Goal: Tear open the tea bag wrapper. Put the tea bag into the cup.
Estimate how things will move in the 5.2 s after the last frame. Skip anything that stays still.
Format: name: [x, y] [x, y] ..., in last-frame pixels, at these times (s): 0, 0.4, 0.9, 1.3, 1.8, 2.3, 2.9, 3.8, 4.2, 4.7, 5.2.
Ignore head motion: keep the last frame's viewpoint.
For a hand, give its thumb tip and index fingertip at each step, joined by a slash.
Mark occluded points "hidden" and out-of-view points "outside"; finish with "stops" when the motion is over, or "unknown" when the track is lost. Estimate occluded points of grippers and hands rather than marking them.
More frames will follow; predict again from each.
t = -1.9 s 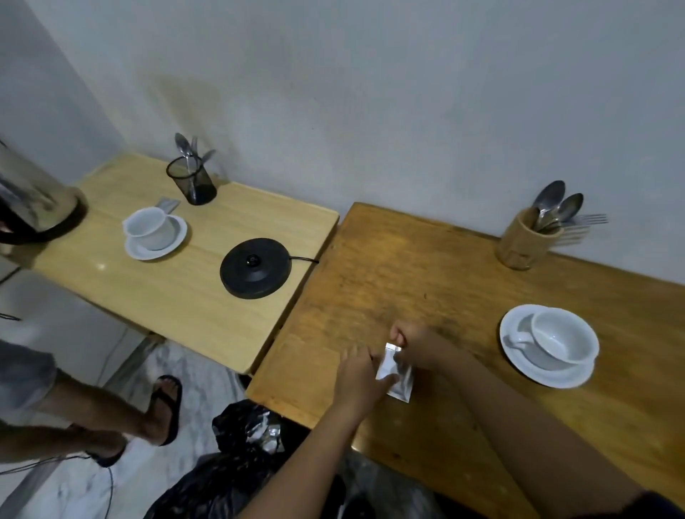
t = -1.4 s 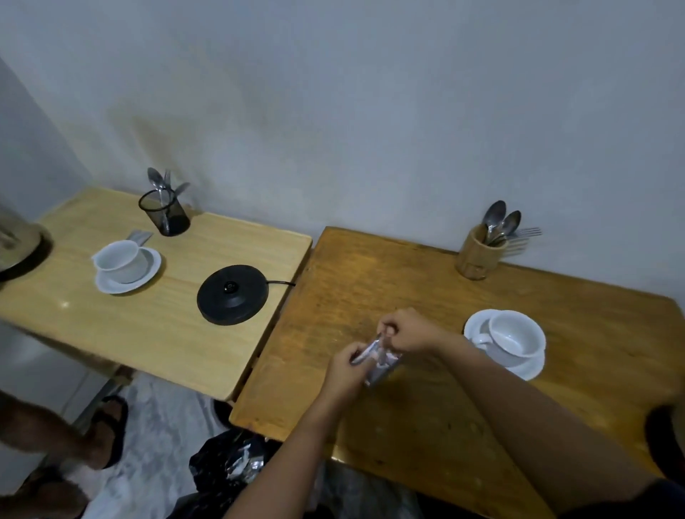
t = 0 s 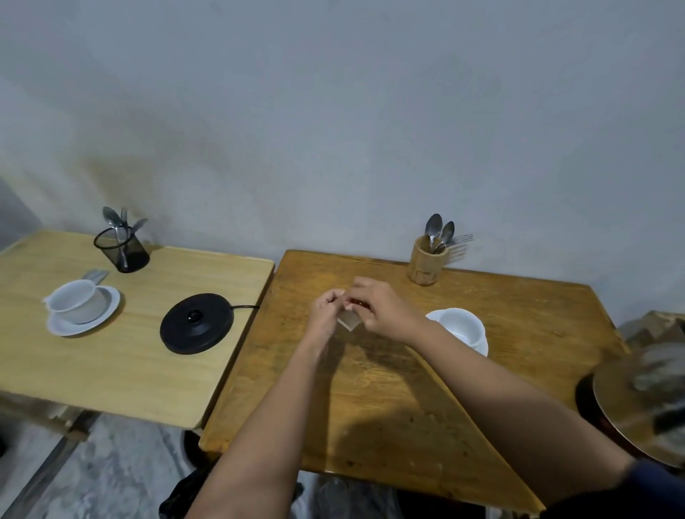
silver foil sachet: [349, 318] [354, 312] [359, 308] [365, 306] [357, 309] [326, 317] [353, 306] [480, 311] [467, 312] [461, 316] [463, 319]
small silver foil strip: hidden hidden hidden hidden [376, 288] [388, 364] [370, 376] hidden hidden hidden hidden
left hand: [348, 301]/[353, 302] [348, 292]/[352, 295] [367, 299]/[371, 298] [373, 294]/[375, 301] [360, 305]/[367, 299] [327, 313]/[329, 311] [355, 292]/[354, 292] [470, 307]/[466, 299] [461, 313]/[461, 310] [452, 315]/[451, 316] [458, 316]/[457, 316]
right hand: [349, 304]/[342, 307] [360, 282]/[356, 287] [361, 279]/[359, 286] [371, 270]/[366, 276] [391, 279]/[388, 284] [404, 355]/[396, 353] [353, 328]/[353, 319] [486, 308]/[493, 302] [478, 308]/[470, 305] [477, 311]/[471, 316] [481, 313]/[472, 317]

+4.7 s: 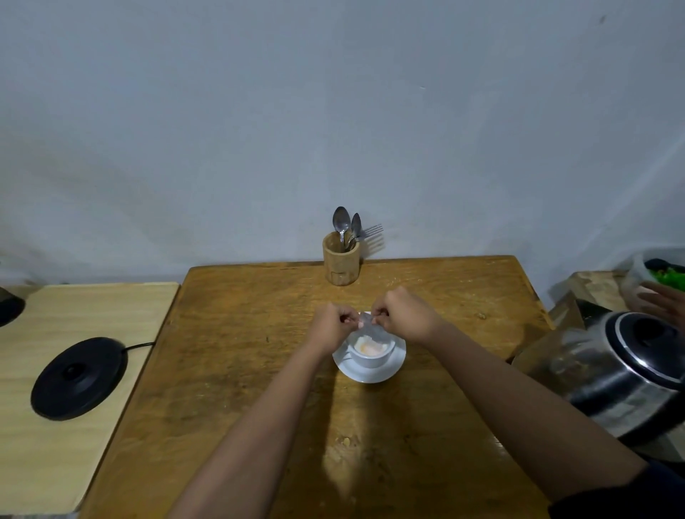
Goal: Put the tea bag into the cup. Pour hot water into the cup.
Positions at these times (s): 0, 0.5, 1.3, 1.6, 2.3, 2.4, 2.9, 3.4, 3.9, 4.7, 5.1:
silver foil sachet: [367, 324] [369, 328] [374, 326] [374, 323] [369, 326] [358, 326] [273, 401] [269, 432] [278, 428] [257, 420] [257, 420]
left hand: [359, 324]/[359, 325] [363, 325]/[364, 324] [368, 315]/[369, 308] [365, 313]/[367, 310] [360, 317]/[362, 318] [347, 317]/[349, 318] [261, 400]/[262, 392] [263, 429]/[263, 403] [270, 429]/[267, 404] [346, 346]/[352, 343] [347, 344]/[354, 345]
right hand: [381, 317]/[376, 323] [386, 319]/[377, 325] [385, 314]/[380, 319] [382, 319]/[379, 314] [377, 323]/[381, 330] [368, 322]/[371, 325] [285, 392]/[280, 381] [280, 423]/[275, 396] [326, 406]/[318, 367] outside outside

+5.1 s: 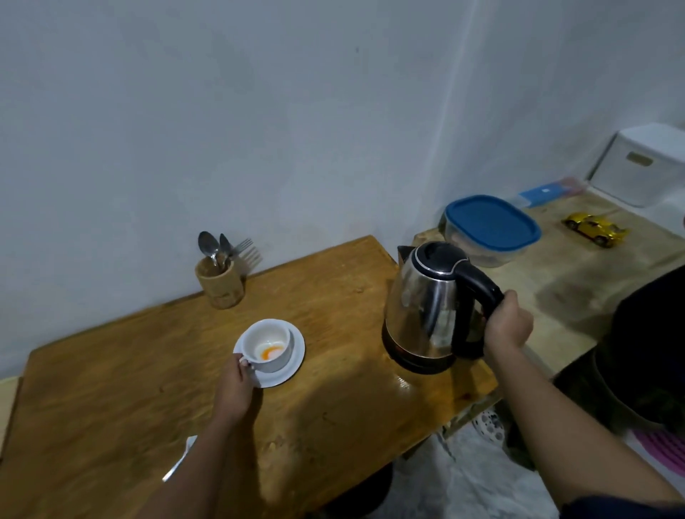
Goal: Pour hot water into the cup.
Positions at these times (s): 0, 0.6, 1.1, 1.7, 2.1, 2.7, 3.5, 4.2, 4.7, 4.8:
steel electric kettle with black handle: [431, 305] [361, 293] [322, 296] [320, 293] [328, 288] [329, 289] [312, 289] [333, 291] [320, 295] [318, 293]
right hand: [506, 296]/[490, 308] [378, 224]/[389, 250] [287, 239]/[308, 254] [280, 241]/[300, 256] [287, 237]/[308, 251] [286, 240]/[308, 253] [260, 241]/[282, 258] [286, 243]/[307, 258] [268, 246]/[289, 262] [265, 244]/[286, 260]

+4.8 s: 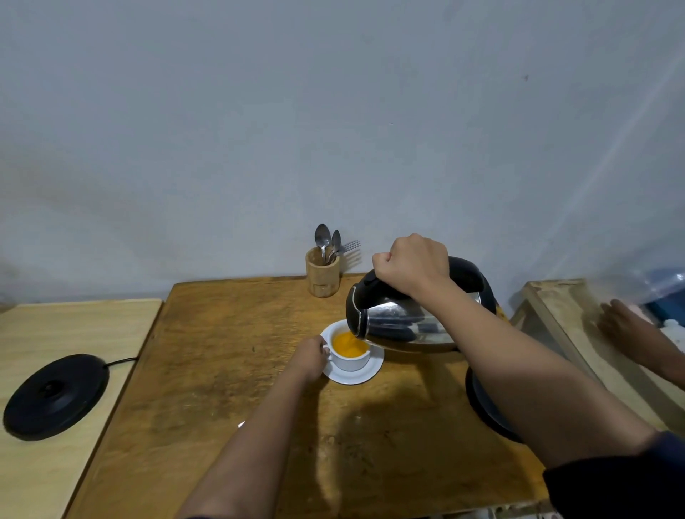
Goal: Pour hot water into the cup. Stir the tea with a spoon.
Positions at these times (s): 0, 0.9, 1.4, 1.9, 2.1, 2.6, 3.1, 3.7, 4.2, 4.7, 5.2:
steel electric kettle with black handle: [417, 310] [424, 299] [428, 300] [424, 306] [424, 318] [456, 327] [543, 354] [562, 379] [565, 382] [550, 360] [550, 360]
right hand: [383, 250]/[400, 270] [388, 240]/[406, 259] [390, 242]/[409, 262] [389, 244]/[407, 263] [415, 246]/[429, 267] [520, 269]/[510, 293] [644, 344]/[614, 347] [679, 391]/[654, 384] [676, 377]/[656, 380] [475, 244]/[471, 242] [327, 257]/[325, 265]

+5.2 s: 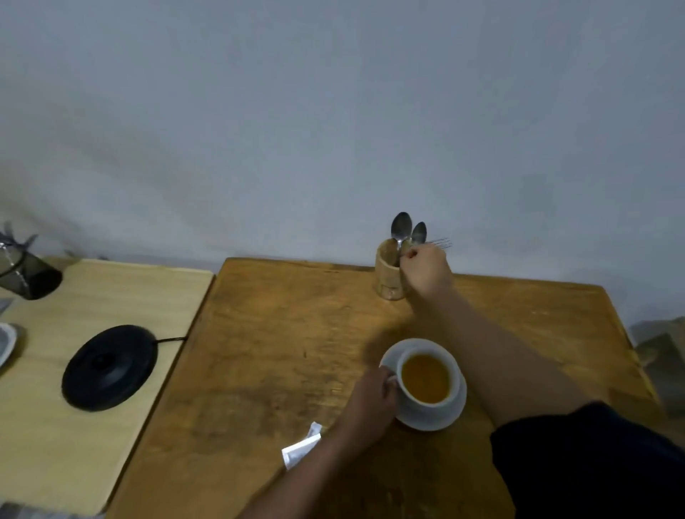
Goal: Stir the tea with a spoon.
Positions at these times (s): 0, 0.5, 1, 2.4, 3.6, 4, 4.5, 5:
metal spoon: [399, 243] [397, 242] [405, 215] [444, 371] [441, 367] [440, 380] [445, 362] [433, 371]
right hand: [406, 258]/[402, 266] [400, 249]/[408, 254] [407, 213]/[408, 215] [440, 362]/[439, 361] [437, 358]/[429, 356] [438, 365]/[431, 370] [446, 350]/[439, 349] [431, 366]/[422, 364]

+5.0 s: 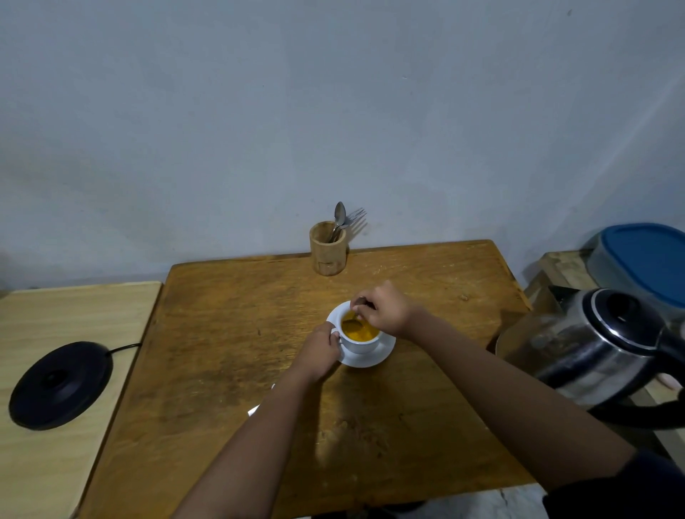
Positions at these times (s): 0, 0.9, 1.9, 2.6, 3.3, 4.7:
metal spoon: [359, 308] [365, 310] [369, 308] [381, 289] [425, 324] [410, 342]
left hand: [337, 330]/[341, 335] [337, 331]/[340, 336] [336, 330]/[340, 335] [336, 332]/[336, 331] [334, 332]/[341, 331] [322, 366]/[314, 342]
right hand: [356, 305]/[351, 308] [362, 302]/[359, 307] [369, 305]/[365, 308] [391, 269]/[387, 273] [445, 336]/[441, 333] [432, 367]/[436, 340]

